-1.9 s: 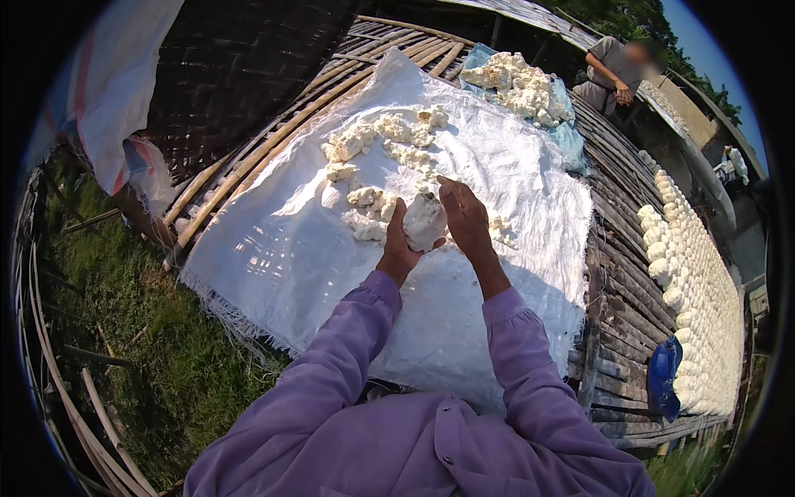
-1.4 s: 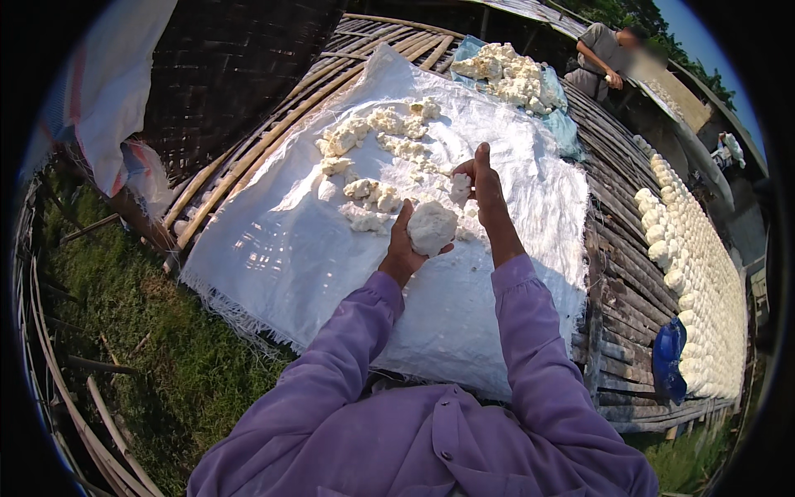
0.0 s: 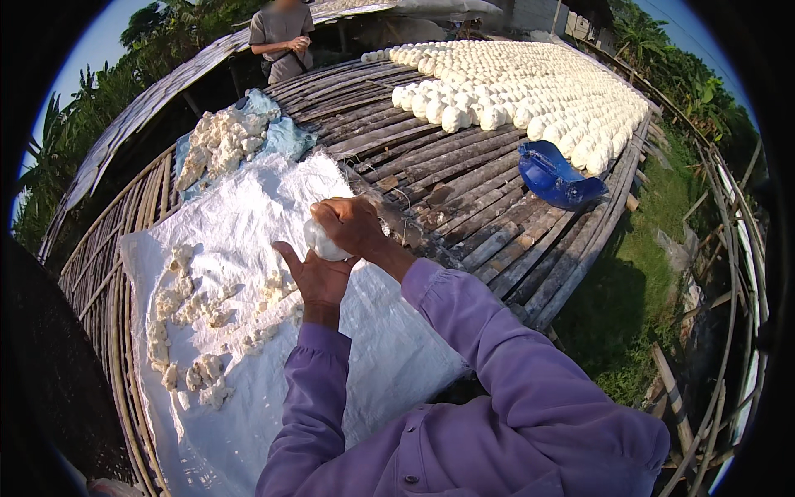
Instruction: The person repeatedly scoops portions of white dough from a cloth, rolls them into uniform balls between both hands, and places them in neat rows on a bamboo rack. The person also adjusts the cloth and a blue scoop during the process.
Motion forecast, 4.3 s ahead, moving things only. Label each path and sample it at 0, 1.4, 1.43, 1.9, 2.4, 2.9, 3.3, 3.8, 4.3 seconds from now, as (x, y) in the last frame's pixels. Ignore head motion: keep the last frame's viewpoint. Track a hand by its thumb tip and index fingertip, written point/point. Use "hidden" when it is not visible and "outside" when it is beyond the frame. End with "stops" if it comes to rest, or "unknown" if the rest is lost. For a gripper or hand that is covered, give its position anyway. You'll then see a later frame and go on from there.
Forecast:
white dough ball: (327, 236) (426, 161) (424, 158) (447, 135) (482, 119) stops
left hand: (277, 244)/(321, 220) (386, 167)/(414, 170) (388, 165)/(416, 169) (417, 138)/(430, 148) (433, 233)/(427, 210) (433, 225)/(425, 203) (373, 313)/(357, 292) (262, 433)/(241, 428) (267, 436)/(245, 431)
right hand: (317, 212)/(320, 220) (430, 141)/(425, 142) (430, 140)/(426, 141) (447, 145)/(450, 136) (482, 111)/(500, 114) (372, 174)/(367, 178) (289, 288)/(289, 287) (166, 366)/(157, 325) (171, 359)/(161, 336)

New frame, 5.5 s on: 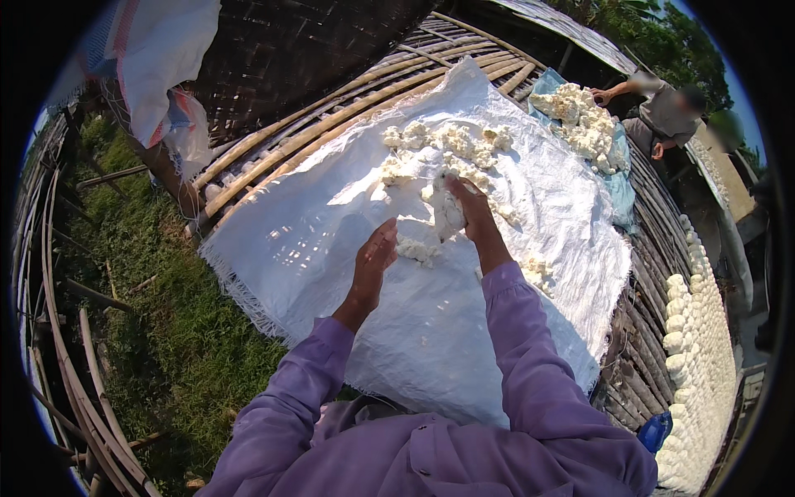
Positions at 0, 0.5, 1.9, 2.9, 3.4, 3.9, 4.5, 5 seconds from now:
white dough ball: (447, 206) (439, 215) (477, 241) (567, 280) (623, 328) (656, 352) (676, 354) (678, 345)
left hand: (392, 234)/(397, 225) (404, 187)/(446, 188) (449, 206)/(482, 214) (534, 232)/(558, 247) (601, 287)/(612, 299) (635, 312)/(640, 329) (661, 314)/(661, 332) (664, 317)/(659, 332)
right hand: (444, 182)/(443, 178) (446, 183)/(445, 186) (519, 206)/(511, 194) (605, 268)/(593, 251) (645, 322)/(636, 304) (675, 350)/(662, 331) (690, 350)/(681, 337) (656, 343)/(670, 335)

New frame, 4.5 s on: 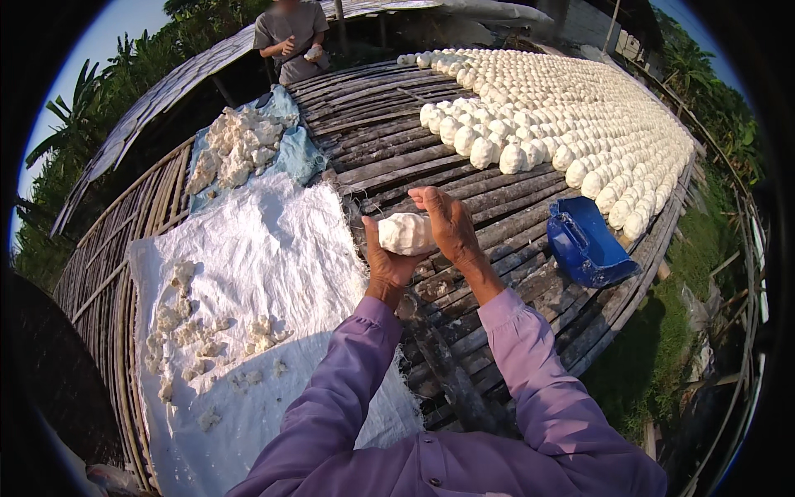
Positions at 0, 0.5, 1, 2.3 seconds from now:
white dough ball: (406, 234) (429, 196) (503, 161) (448, 238)
left hand: (364, 217)/(406, 211) (401, 189)/(425, 196) (434, 295)/(427, 265) outside/(432, 485)
right hand: (430, 193)/(416, 191) (419, 220)/(431, 187) (498, 157)/(521, 152) outside/(417, 496)

